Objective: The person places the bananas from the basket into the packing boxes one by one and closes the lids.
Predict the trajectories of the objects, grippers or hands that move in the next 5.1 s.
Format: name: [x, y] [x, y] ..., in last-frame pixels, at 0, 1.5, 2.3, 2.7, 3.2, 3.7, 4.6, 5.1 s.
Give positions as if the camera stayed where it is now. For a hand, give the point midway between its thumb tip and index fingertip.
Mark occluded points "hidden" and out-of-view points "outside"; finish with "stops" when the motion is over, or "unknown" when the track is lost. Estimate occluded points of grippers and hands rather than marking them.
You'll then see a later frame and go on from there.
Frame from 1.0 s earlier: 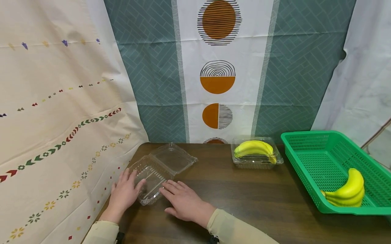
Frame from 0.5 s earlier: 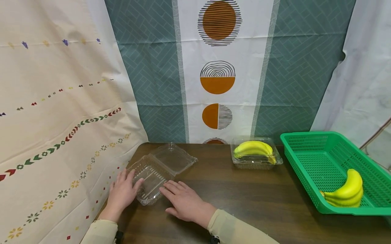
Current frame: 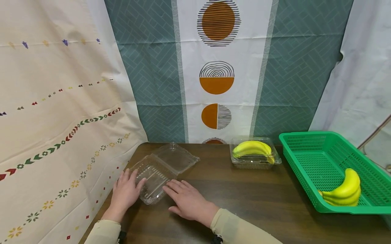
clear plastic clamshell box: [161, 171] [174, 171] [181, 171] [185, 171] [188, 172] [191, 172] [194, 172] [197, 173]
left hand: [139, 175] [153, 176] [160, 179] [164, 181] [167, 183] [170, 184] [176, 189] [180, 190]
right hand: [164, 198] [182, 194] [191, 191] [195, 189] [202, 186] [205, 185] unknown

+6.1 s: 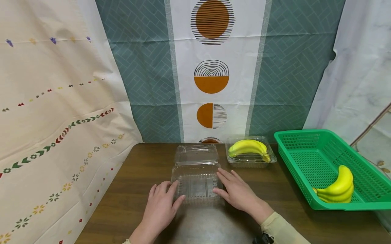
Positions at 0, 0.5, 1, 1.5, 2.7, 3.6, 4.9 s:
left hand: [179, 190] [178, 182] [180, 182] [183, 184] unknown

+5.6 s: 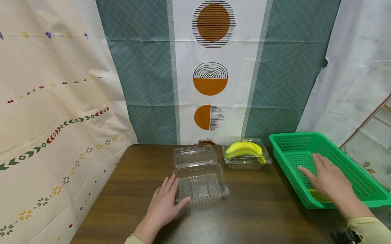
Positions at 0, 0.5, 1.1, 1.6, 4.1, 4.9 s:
right hand: [307, 161] [316, 162] [326, 166] [332, 170] unknown

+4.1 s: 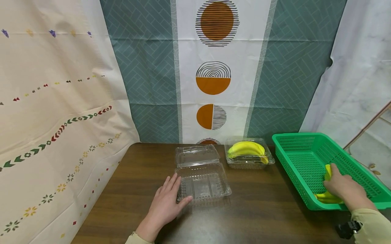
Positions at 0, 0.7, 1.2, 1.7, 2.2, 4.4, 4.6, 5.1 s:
yellow banana bunch: hidden hidden hidden hidden [326, 167] [293, 147] [287, 147] [269, 149]

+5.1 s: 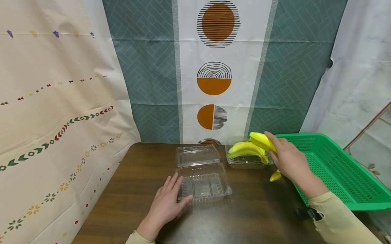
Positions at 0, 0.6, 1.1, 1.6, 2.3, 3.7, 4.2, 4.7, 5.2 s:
yellow banana bunch: [269, 149] [252, 151] [237, 152] [224, 155] [211, 161] [204, 171] [203, 174] stops
right hand: [266, 144] [249, 146] [234, 149] [221, 151] [206, 157] [197, 168] [197, 171] stops

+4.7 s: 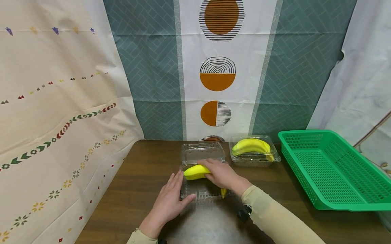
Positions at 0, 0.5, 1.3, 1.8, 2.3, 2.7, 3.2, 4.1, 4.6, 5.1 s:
left hand: [187, 184] [186, 183] [185, 180] [183, 173] [183, 165] [183, 163] [182, 162] [182, 160] [182, 158] [181, 155]
right hand: [199, 169] [199, 170] [207, 167] [214, 165] [216, 165] [216, 166] [215, 165] [215, 158] [215, 156] [218, 152]

